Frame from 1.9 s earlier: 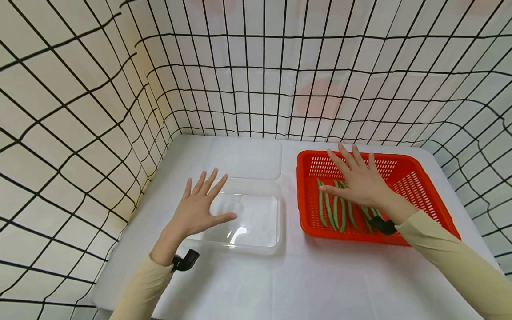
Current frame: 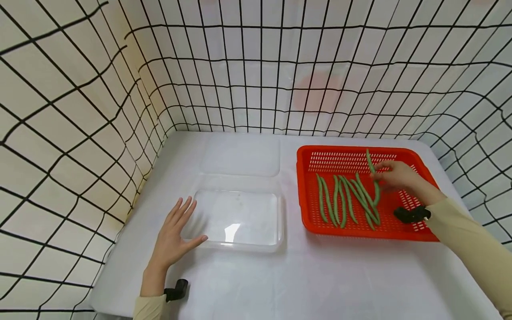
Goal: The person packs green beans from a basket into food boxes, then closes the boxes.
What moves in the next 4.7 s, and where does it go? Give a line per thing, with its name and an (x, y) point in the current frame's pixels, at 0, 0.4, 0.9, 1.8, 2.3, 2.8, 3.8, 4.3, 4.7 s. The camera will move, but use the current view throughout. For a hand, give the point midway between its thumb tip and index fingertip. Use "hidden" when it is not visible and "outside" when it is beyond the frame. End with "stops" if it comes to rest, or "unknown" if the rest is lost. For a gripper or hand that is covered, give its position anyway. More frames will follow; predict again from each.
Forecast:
green bean: (318, 176) (295, 167) (225, 202) (216, 214) stops
green bean: (366, 196) (366, 196) (366, 196) (366, 196) (366, 196) (362, 196) (267, 183) (234, 204) (225, 216)

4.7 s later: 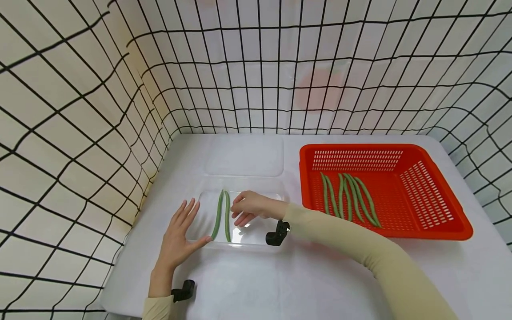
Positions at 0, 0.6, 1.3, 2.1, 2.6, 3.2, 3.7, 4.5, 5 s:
green bean: (370, 198) (369, 198) (369, 199) (367, 198) (337, 180) (259, 204) (235, 216) (234, 223) (234, 223)
right hand: (237, 207) (312, 165) (365, 191) (364, 188) (335, 165) (257, 190) (239, 202) (321, 165) (361, 189)

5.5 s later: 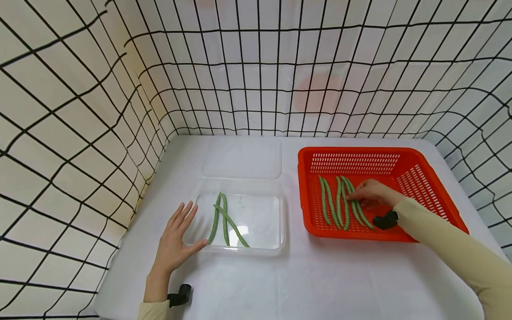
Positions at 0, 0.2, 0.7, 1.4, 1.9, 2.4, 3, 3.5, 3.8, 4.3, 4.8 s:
green bean: (357, 202) (354, 202) (358, 192) (307, 181) (254, 207) (236, 219) (243, 220) stops
green bean: (352, 201) (352, 201) (352, 201) (352, 201) (352, 201) (352, 201) (352, 201) (353, 201) (351, 204) (346, 203) (339, 185)
right hand: (354, 198) (352, 199) (360, 185) (308, 170) (256, 195) (245, 206) (307, 165) (352, 189) (348, 196) (344, 194) (341, 176)

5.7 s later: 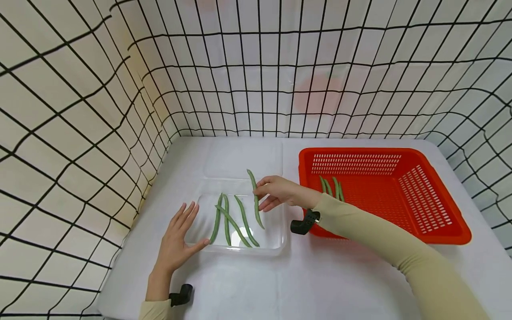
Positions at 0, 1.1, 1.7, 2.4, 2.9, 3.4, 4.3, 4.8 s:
green bean: (256, 198) (234, 216) stops
green bean: (341, 192) (341, 192) (341, 192) (341, 205) (340, 193) (322, 184) (249, 206) (237, 216)
right hand: (258, 191) (308, 169) (352, 184) (334, 198) (345, 177) (323, 168) (250, 195) (255, 195)

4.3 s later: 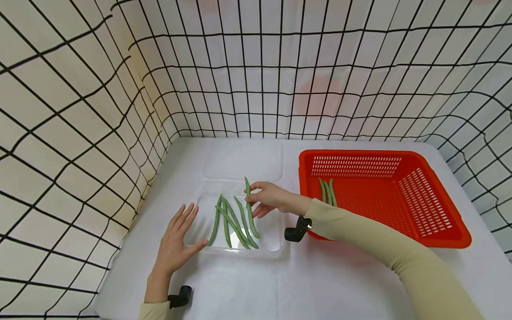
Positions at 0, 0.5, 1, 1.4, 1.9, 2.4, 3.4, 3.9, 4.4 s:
green bean: (249, 207) (236, 217) stops
green bean: (332, 193) (332, 193) (332, 193) (332, 193) (331, 202) (328, 195) (281, 190) (252, 208) (251, 220)
right hand: (249, 196) (255, 197) (312, 175) (341, 184) (331, 194) (331, 188) (283, 179) (259, 196) (288, 175)

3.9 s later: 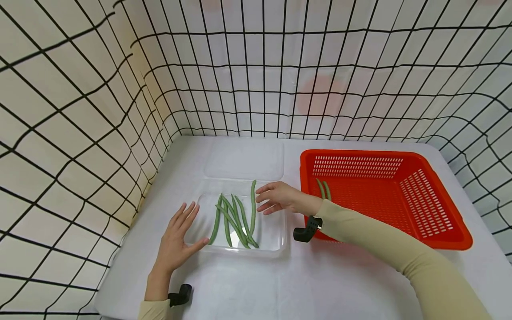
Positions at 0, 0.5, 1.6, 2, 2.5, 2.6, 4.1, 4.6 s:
green bean: (254, 207) (252, 219) stops
green bean: (328, 190) (328, 190) (328, 204) (327, 199) (332, 189) (327, 188) (270, 223) (270, 223)
right hand: (260, 195) (289, 175) (325, 197) (327, 193) (332, 178) (326, 176) (318, 180) (326, 196)

